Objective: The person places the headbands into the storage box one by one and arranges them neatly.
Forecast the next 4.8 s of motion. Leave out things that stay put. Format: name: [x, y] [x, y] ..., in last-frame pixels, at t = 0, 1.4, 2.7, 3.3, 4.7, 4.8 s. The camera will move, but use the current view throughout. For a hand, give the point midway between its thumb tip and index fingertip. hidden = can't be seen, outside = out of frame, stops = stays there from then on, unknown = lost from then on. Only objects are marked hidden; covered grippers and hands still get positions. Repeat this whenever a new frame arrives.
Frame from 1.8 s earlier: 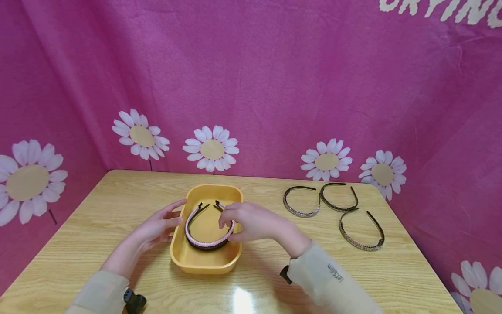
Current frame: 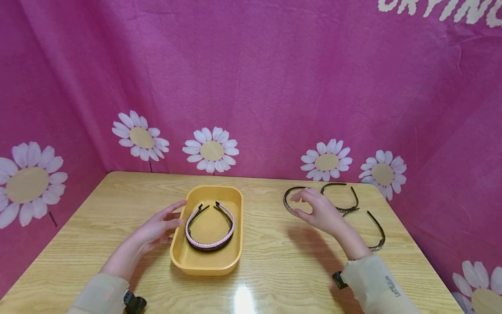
silver rhinestone headband: [300, 202] [300, 202] [300, 200] [299, 194] [288, 183] [286, 182]
right hand: [294, 204] [298, 211] [299, 206] [302, 200] [295, 193] [294, 193]

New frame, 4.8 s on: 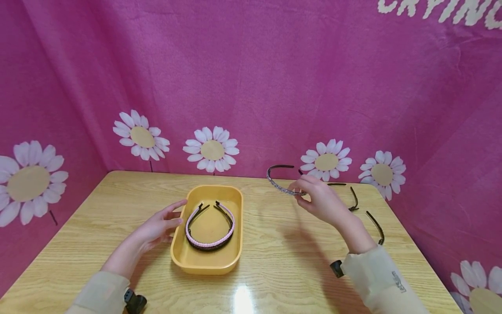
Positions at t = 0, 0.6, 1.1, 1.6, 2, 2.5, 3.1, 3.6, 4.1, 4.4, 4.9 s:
silver rhinestone headband: [286, 181] [275, 181] [261, 184] [245, 193] [233, 202] [219, 211] [209, 219] [208, 222] stops
right hand: [294, 192] [286, 194] [276, 199] [262, 208] [253, 215] [240, 224] [229, 230] stops

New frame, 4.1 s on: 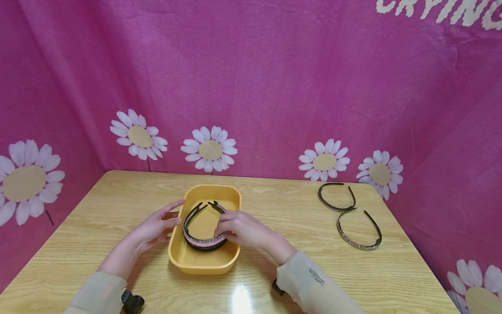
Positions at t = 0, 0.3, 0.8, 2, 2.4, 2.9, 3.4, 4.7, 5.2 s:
right hand: [224, 233] [224, 233] [224, 233] [233, 224] [242, 217] [259, 212] [282, 210] [334, 214] [344, 224]

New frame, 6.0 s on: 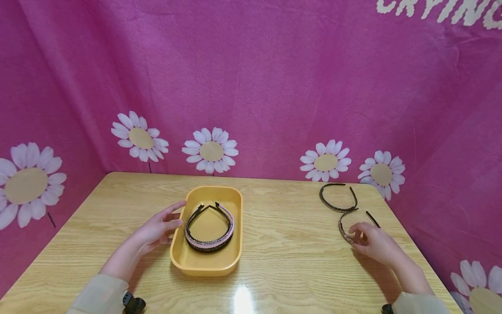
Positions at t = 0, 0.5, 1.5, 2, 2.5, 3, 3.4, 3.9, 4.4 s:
gold rhinestone headband: [360, 231] [360, 231] [358, 230] [356, 228] [351, 224] [347, 219] [341, 213] [333, 204] [321, 195]
right hand: [350, 236] [352, 238] [352, 235] [355, 231] [354, 227] [348, 221] [344, 216] [339, 209] [329, 202]

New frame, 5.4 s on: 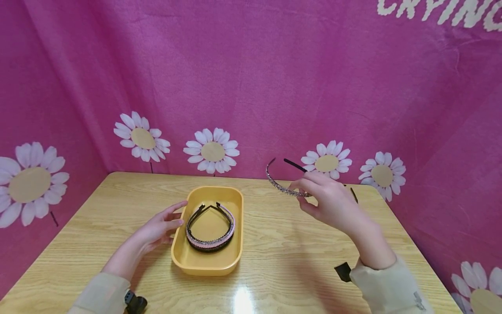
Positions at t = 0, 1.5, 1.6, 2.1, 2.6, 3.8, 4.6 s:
gold rhinestone headband: [289, 180] [236, 184] [233, 188] [220, 201] [212, 214] [209, 222] [209, 223]
right hand: [297, 192] [240, 202] [236, 205] [224, 215] [214, 227] [210, 236] [210, 237]

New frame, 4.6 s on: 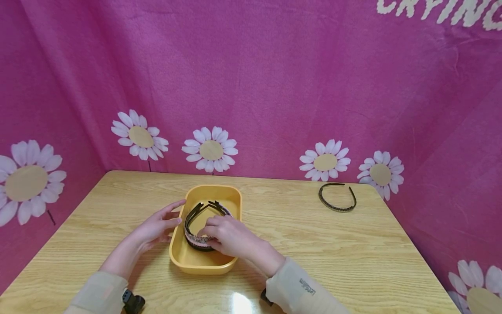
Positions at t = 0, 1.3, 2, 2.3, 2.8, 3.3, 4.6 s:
right hand: [209, 236] [246, 215] [285, 200] [304, 198] [325, 199] [330, 200] [332, 206]

